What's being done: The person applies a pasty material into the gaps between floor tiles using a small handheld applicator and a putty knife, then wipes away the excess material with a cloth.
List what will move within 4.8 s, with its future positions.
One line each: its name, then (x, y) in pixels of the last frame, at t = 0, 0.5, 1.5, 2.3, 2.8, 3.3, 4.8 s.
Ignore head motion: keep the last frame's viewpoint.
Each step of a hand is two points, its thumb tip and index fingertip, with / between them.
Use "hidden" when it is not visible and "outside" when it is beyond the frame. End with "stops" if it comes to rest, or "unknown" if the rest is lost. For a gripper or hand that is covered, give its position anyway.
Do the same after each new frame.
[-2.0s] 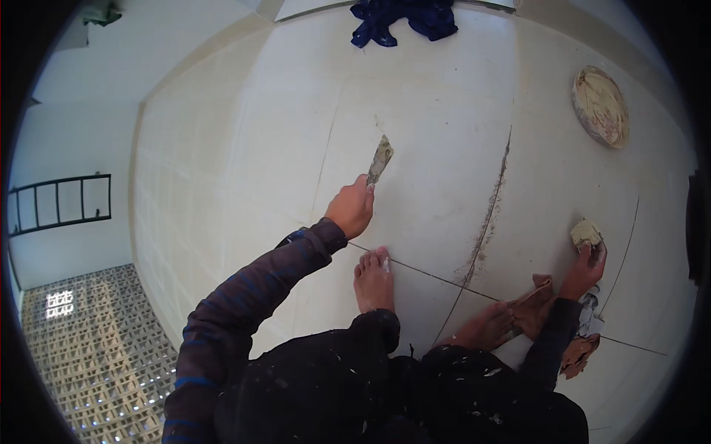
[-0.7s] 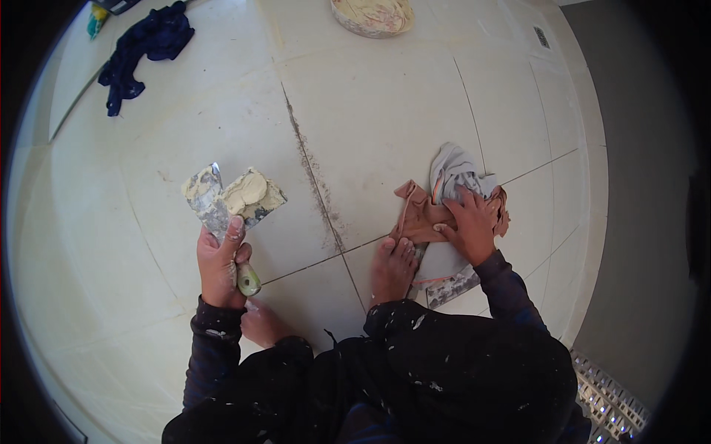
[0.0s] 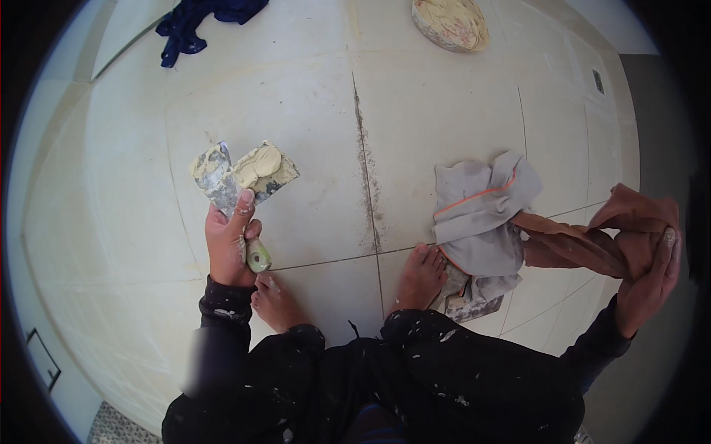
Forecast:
small flat applicator with paste: (264, 172) (255, 185) (257, 183) (247, 172) (258, 168) (258, 166) (270, 162)
brown cloth: (611, 239) (431, 55) (363, 235) (361, 257) (482, 140) (338, 261) (428, 269)
left hand: (247, 191)/(242, 186) (239, 202)/(232, 201) (242, 200)/(234, 194) (232, 194)/(230, 186) (241, 190)/(237, 181) (240, 189)/(239, 176) (249, 184)/(248, 173)
right hand: (670, 233)/(659, 210) (505, 33)/(470, 15) (358, 270)/(344, 247) (354, 274)/(338, 265) (480, 137)/(494, 121) (335, 282)/(321, 277) (438, 265)/(431, 256)

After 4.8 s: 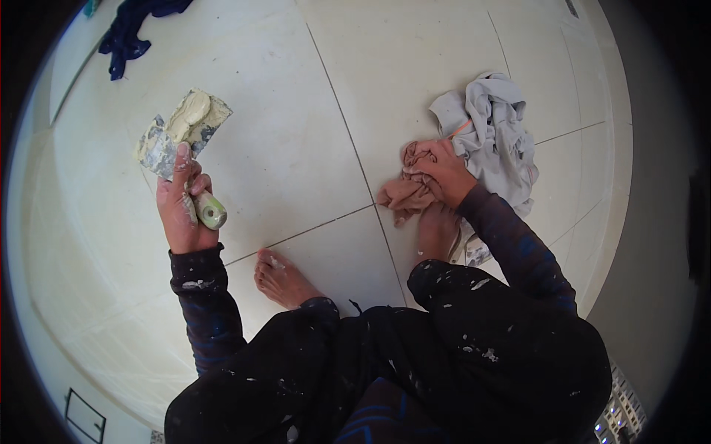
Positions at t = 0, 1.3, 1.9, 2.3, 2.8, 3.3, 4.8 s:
putty knife with green handle: (173, 169) (184, 157) (175, 141) (145, 87) (195, 37) (276, 115) (125, 305)
small flat applicator with paste: (198, 121) (222, 132) (367, 86) (407, 209) (450, 290) (541, 327) (208, 284)
brown cloth: (414, 183) (336, 289) stops
left hand: (181, 150)/(179, 144) (204, 157)/(197, 142) (191, 151)/(187, 129) (172, 110)/(162, 107) (260, 83)/(197, 51) (320, 152)/(255, 120) (166, 329)/(134, 282)
right hand: (423, 182)/(412, 174) (294, 175)/(295, 150) (375, 103)/(372, 77) (398, 230)/(419, 191) (430, 317)/(462, 274) (516, 346)/(547, 311) (229, 309)/(208, 280)

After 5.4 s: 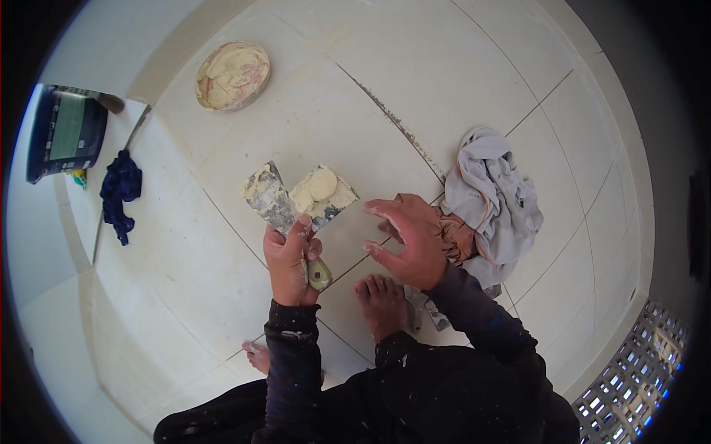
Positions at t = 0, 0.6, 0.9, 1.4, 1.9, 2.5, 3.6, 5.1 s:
putty knife with green handle: (282, 218) (240, 214) (231, 222) (226, 215) (228, 229) (222, 201) (236, 195) (343, 151)
small flat applicator with paste: (323, 195) (266, 191) (257, 201) (253, 193) (254, 207) (248, 176) (263, 177) (380, 153)
brown cloth: (441, 229) (415, 117) (431, 138) (425, 98) (442, 117) (380, 106) (384, 170) (537, 159)
left hand: (304, 219)/(294, 210) (254, 212)/(250, 204) (245, 224)/(238, 216) (241, 214)/(234, 204) (244, 227)/(237, 218) (233, 200)/(230, 190) (250, 194)/(243, 185) (365, 159)/(351, 147)
right hand: (375, 241)/(369, 213) (405, 132)/(398, 102) (387, 158)/(378, 146) (387, 76)/(378, 57) (446, 115)/(444, 99) (386, 109)/(371, 103) (354, 203)/(337, 191) (430, 178)/(429, 154)

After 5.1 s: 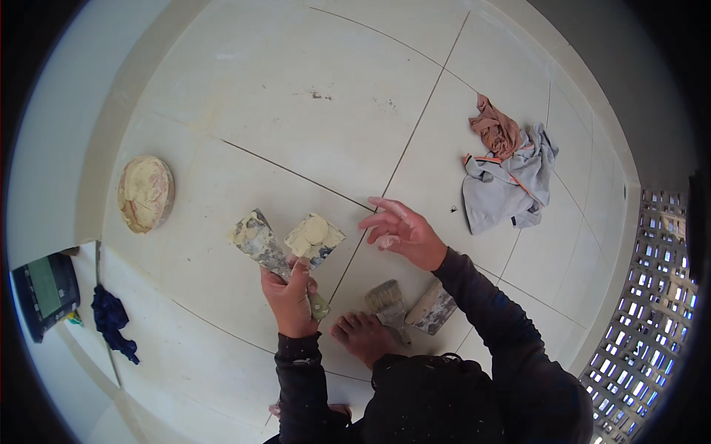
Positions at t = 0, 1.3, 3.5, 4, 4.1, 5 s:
putty knife with green handle: (277, 261) (430, 75) (303, 259) (297, 267) (296, 264) (256, 268)
small flat applicator with paste: (314, 240) (461, 178) (362, 217) (324, 231) (323, 233) (281, 252)
brown cloth: (497, 128) (497, 128) (497, 128) (497, 128) (497, 128) (480, 87)
left hand: (301, 259)/(283, 248) (428, 87)/(417, 81) (346, 265)/(327, 255) (332, 256)/(310, 254) (331, 255)/(311, 249) (266, 284)/(264, 272)
right hand: (380, 241)/(370, 203) (469, 190)/(467, 182) (391, 228)/(378, 222) (347, 248)/(338, 245) (345, 250)/(337, 246) (489, 61)/(485, 52)

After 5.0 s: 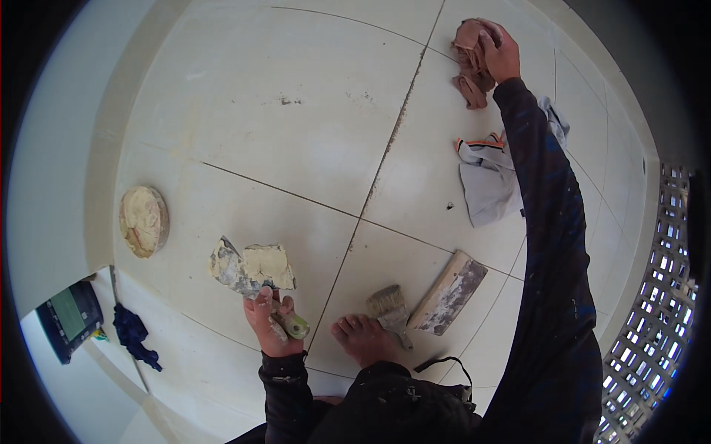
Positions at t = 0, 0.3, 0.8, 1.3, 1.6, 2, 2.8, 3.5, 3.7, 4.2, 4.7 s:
putty knife with green handle: (247, 284) (244, 281) (239, 279) (233, 309) (228, 308) (228, 303) (212, 289) (213, 280) (209, 278) (212, 274) (202, 284)
small flat applicator with paste: (269, 266) (270, 267) (261, 262) (254, 289) (250, 288) (245, 287) (226, 274) (230, 263) (226, 262) (226, 254) (219, 262)
brown cloth: (473, 61) (432, 38) (376, 134) (428, 207) (420, 193) (439, 96) (413, 158) (403, 170) (437, 83) (383, 194) (394, 214)
left hand: (257, 298)/(255, 286) (261, 296)/(256, 285) (250, 292)/(246, 280) (250, 319)/(240, 302) (244, 317)/(237, 300) (232, 314)/(235, 306) (214, 308)/(216, 296) (217, 294)/(219, 284) (211, 296)/(213, 284) (212, 288)/(216, 275) (206, 296)/(210, 287)
right hand: (480, 31)/(475, 20) (427, 39)/(420, 24) (385, 159)/(370, 147) (431, 200)/(433, 191) (418, 207)/(410, 179) (433, 63)/(440, 48) (405, 115)/(410, 105) (400, 135)/(400, 121) (433, 45)/(441, 33) (379, 174)/(382, 160) (387, 166)/(393, 155)

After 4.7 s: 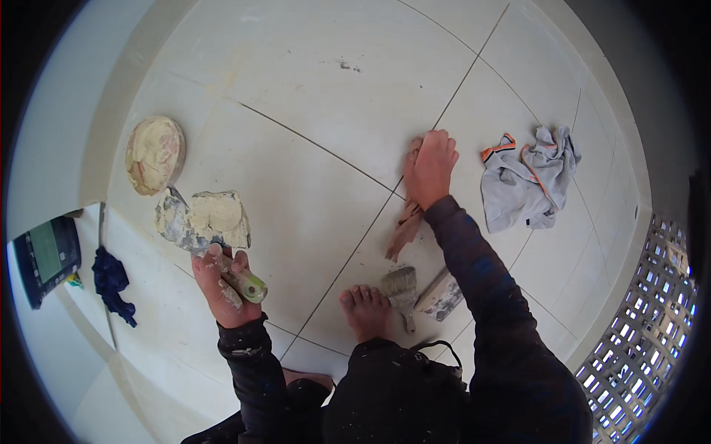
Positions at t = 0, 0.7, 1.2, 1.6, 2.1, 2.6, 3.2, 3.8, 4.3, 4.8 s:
putty knife with green handle: (198, 243) (191, 253) (202, 255) (189, 256) (193, 245) (201, 238) (221, 250) (271, 239) (292, 244) (292, 246)
small flat applicator with paste: (220, 220) (205, 228) (217, 231) (197, 229) (207, 220) (213, 210) (241, 215) (287, 205) (290, 161) (285, 171)
brown cloth: (412, 200) (355, 253) (324, 156) (309, 157) (376, 244) (464, 158) (384, 140) (374, 166) stops
left hand: (201, 257)/(206, 247) (198, 265)/(192, 253) (208, 265)/(206, 252) (190, 269)/(194, 255) (195, 257)/(199, 244) (198, 248)/(202, 234) (237, 237)/(222, 225) (291, 226)/(280, 217) (297, 252)/(295, 232) (300, 262)/(303, 237)
right hand: (413, 150)/(421, 141) (326, 262)/(318, 244) (308, 134)/(298, 123) (299, 138)/(287, 132) (375, 259)/(364, 254) (464, 166)/(464, 149) (388, 143)/(387, 114) (304, 215)/(291, 208) (305, 174)/(297, 166) (304, 181)/(287, 166)

